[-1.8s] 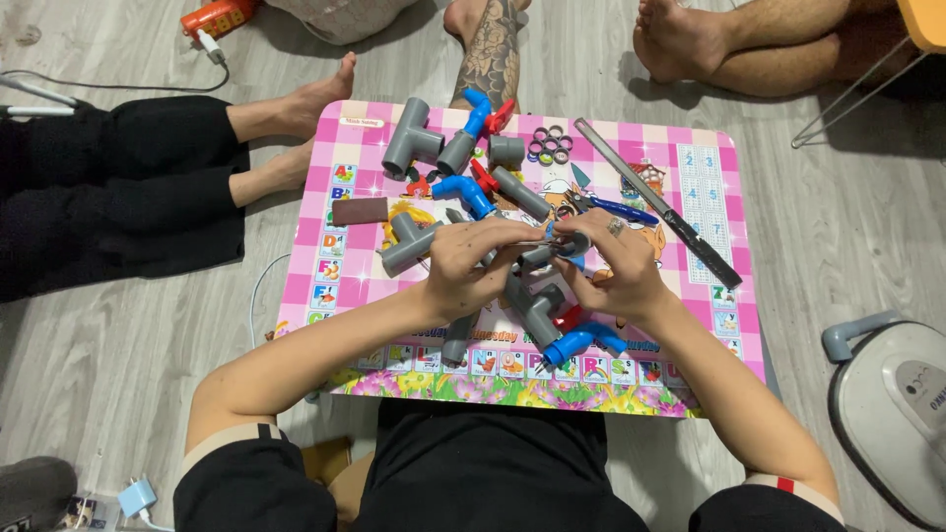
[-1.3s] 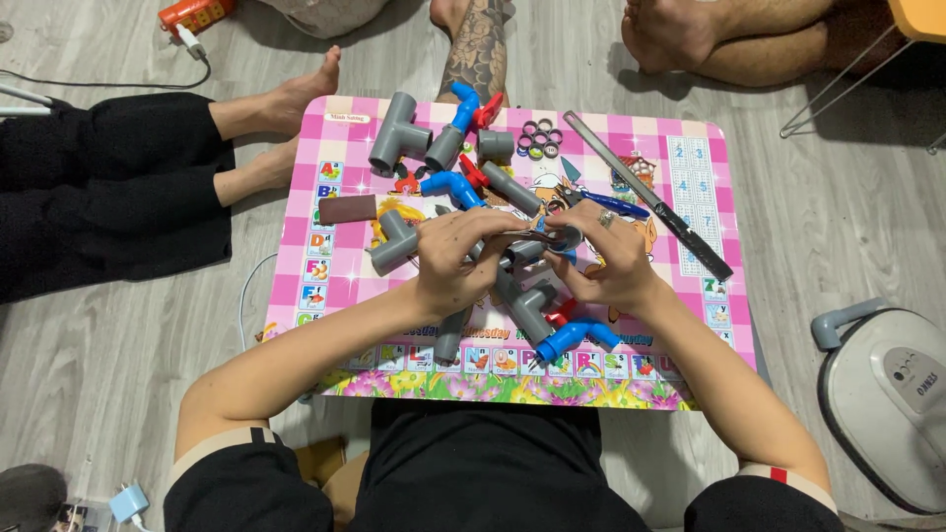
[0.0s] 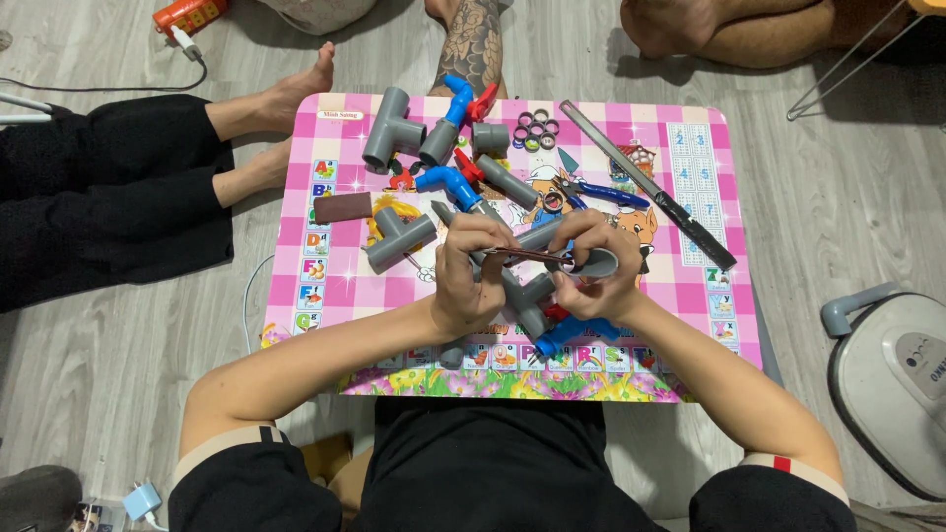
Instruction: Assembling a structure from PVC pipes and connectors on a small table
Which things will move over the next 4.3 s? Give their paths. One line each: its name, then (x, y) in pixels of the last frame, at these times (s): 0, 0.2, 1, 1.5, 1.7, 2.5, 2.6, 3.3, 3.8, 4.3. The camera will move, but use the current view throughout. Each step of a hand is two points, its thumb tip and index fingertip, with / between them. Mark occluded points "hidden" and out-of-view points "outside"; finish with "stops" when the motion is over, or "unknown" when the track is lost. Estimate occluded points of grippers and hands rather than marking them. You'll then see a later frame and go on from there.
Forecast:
folded brown sandpaper: (522, 254) (522, 255) (525, 254) (521, 250) (520, 247) (520, 250) (519, 249) (519, 238) (518, 236) (512, 234)
curved gray PVC piece: (593, 265) (593, 270) (596, 265) (594, 258) (591, 256) (599, 247) (599, 248) (618, 234) (600, 246) (602, 233)
left hand: (502, 249)/(499, 249) (502, 249)/(500, 249) (510, 246)/(505, 249) (521, 247)/(507, 243) (520, 245)/(506, 242) (521, 242)/(508, 242) (523, 244)/(511, 243) (517, 240)/(530, 227) (515, 233)/(538, 211) (512, 225)/(528, 212)
right hand: (549, 272)/(578, 268) (546, 269)/(584, 276) (539, 253)/(575, 261) (535, 250)/(542, 246) (535, 245)/(544, 244) (548, 261)/(551, 244) (551, 262)/(553, 245) (566, 241)/(576, 226) (545, 239)/(548, 218) (560, 218)/(563, 214)

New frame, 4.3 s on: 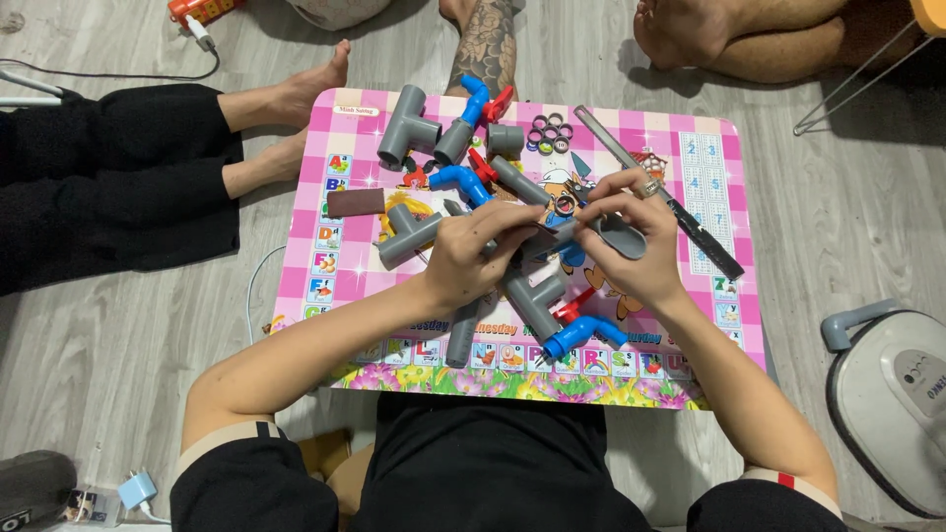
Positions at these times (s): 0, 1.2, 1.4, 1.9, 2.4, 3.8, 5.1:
folded brown sandpaper: (532, 233) (539, 219) (537, 222) (537, 220) (532, 218) (532, 226) (543, 212)
curved gray PVC piece: (619, 236) (605, 257) (596, 248) (588, 252) (581, 248) (577, 260) (576, 252)
left hand: (532, 225)/(549, 213) (530, 236)/(548, 238) (528, 235)/(548, 239) (528, 231)/(550, 237) (524, 227)/(548, 232) (525, 258)/(552, 260) (515, 228)/(544, 227)
right hand: (578, 221)/(581, 216) (560, 246)/(594, 252) (557, 241)/(577, 243) (550, 248)/(559, 239) (551, 248)/(556, 233) (538, 256)/(546, 238) (547, 243)/(557, 230)

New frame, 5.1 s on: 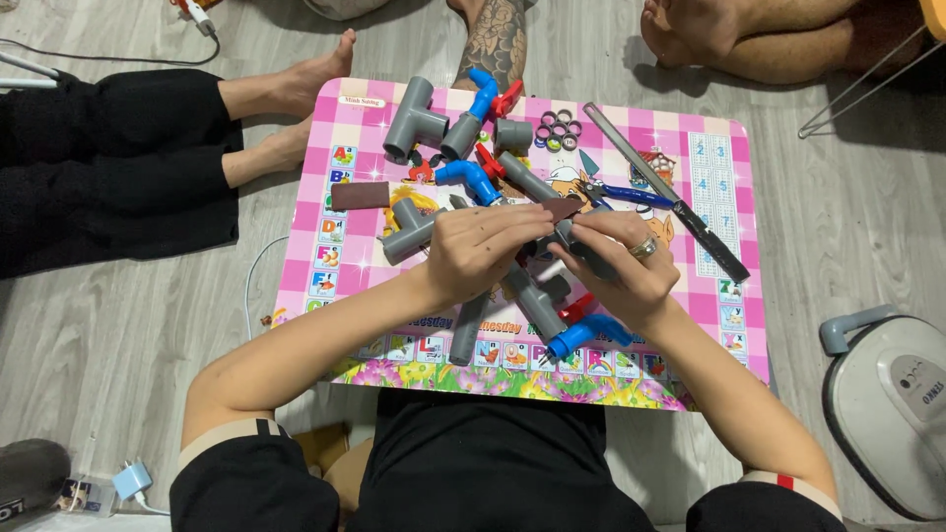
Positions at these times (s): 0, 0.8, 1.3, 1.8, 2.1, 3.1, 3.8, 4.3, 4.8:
folded brown sandpaper: (556, 211) (543, 221) (554, 228) (567, 220) (559, 204) (552, 219) (557, 217) (560, 216) (557, 240)
curved gray PVC piece: (587, 253) (589, 249) (582, 259) (612, 225) (603, 244) (589, 248) (576, 238) (594, 227) (592, 248)
left hand: (527, 227)/(555, 227) (531, 231)/(554, 241) (552, 274)/(573, 268) (547, 263)/(566, 254) (537, 217)/(565, 218) (543, 225)/(563, 242) (480, 306)/(503, 287) unknown
right hand: (557, 243)/(569, 229) (557, 246)/(571, 221) (553, 253)/(554, 234) (588, 207)/(598, 193) (570, 237)/(580, 223) (560, 244)/(567, 225) (550, 238)/(555, 219) (567, 218)/(574, 205) (577, 241)/(567, 226)

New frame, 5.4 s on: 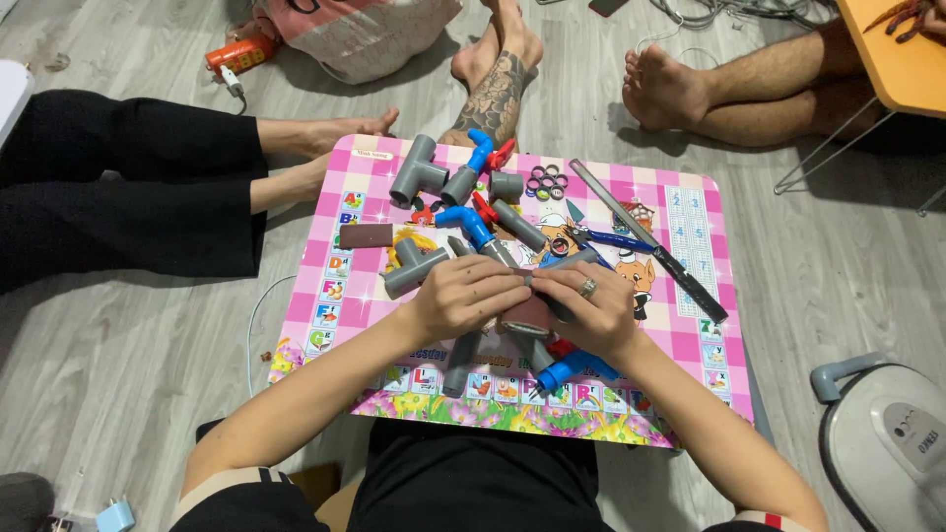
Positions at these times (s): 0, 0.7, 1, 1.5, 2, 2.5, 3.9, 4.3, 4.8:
folded brown sandpaper: (526, 307) (505, 260) (504, 277) (511, 275) (513, 271) (511, 280) (517, 266) stops
curved gray PVC piece: (557, 300) (564, 290) (558, 293) (559, 294) (552, 296) (549, 307) (554, 294) (545, 295) (564, 266)
left hand: (523, 307)/(531, 296) (505, 261)/(509, 250) (509, 278)/(523, 263) (505, 272)/(524, 268) (505, 276)/(517, 280) (504, 295)/(518, 294) (498, 276)/(518, 270) (507, 282)/(520, 284) (514, 309)/(523, 302)
right hand: (532, 293)/(528, 281) (534, 282)/(542, 269) (528, 284)/(541, 269) (527, 286)/(541, 269) (525, 290)/(530, 270) (532, 302)/(528, 281) (537, 294)/(539, 269) (524, 293)/(527, 267) (557, 258)/(562, 240)

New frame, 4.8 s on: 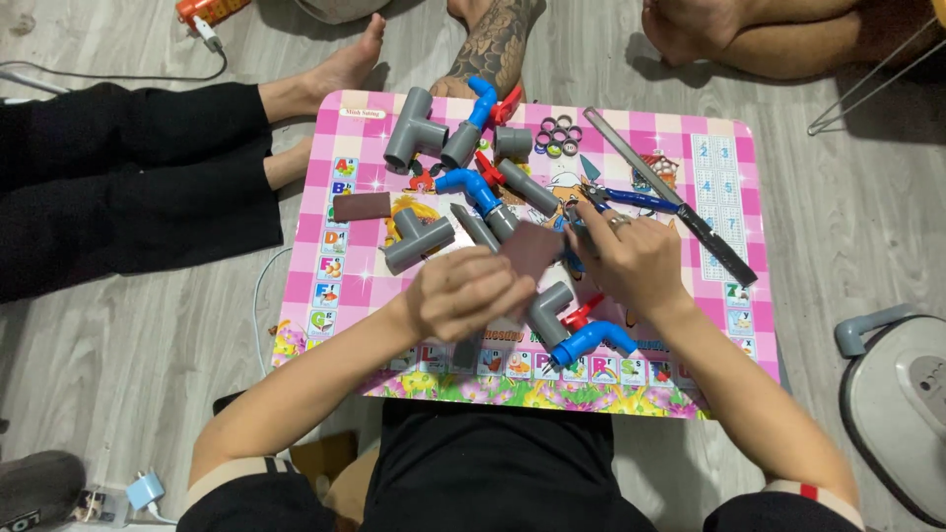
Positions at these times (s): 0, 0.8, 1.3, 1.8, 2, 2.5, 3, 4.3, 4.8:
folded brown sandpaper: (531, 251) (527, 231) (545, 281) (527, 230) (527, 230) (527, 239) (524, 239) (528, 235) (535, 244)
curved gray PVC piece: (581, 236) (562, 264) (571, 245) (563, 262) (562, 262) (567, 267) (564, 269) stops
left hand: (526, 291)/(536, 283) (510, 254)/(526, 245) (541, 307)/(549, 302) (516, 252)/(529, 244) (512, 260)/(532, 246) (508, 259)/(528, 246) (517, 261)/(528, 255) (511, 266)/(526, 251) (517, 266)/(533, 257)
right hand: (573, 228)/(578, 208) (548, 266)/(548, 237) (572, 237)/(561, 213) (547, 261)/(552, 236) (548, 265)/(550, 235) (545, 267)/(548, 237) (539, 267)/(544, 240) (547, 279)/(549, 255) (542, 273)/(544, 246)

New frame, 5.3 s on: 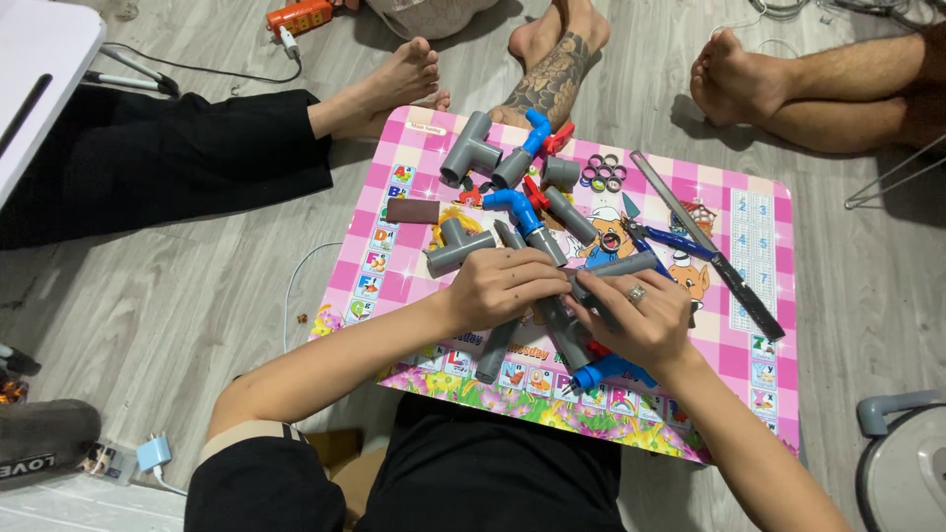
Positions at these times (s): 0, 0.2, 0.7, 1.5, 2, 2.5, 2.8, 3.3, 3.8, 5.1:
folded brown sandpaper: (565, 275) (565, 273) (559, 273) (566, 273) (572, 279) (557, 256) (553, 249) (571, 264) stops
curved gray PVC piece: (593, 299) (594, 301) (590, 301) (591, 297) (627, 275) (602, 281) (600, 281) (591, 290) stops
left hand: (552, 289)/(573, 286) (547, 297)/(571, 290) (550, 319)/(567, 300) (558, 320)/(573, 306) (556, 319)/(567, 310) (552, 277)/(564, 272) (549, 267)/(561, 264) (554, 274)/(566, 270) (555, 274)/(567, 274) (554, 279)/(568, 279)
right hand: (574, 298)/(576, 271) (573, 299)/(576, 272) (572, 300)/(578, 274) (575, 300)/(583, 271) (619, 260)/(628, 241) (592, 275)/(601, 253) (585, 281)/(595, 257) (576, 290)/(582, 267) stops

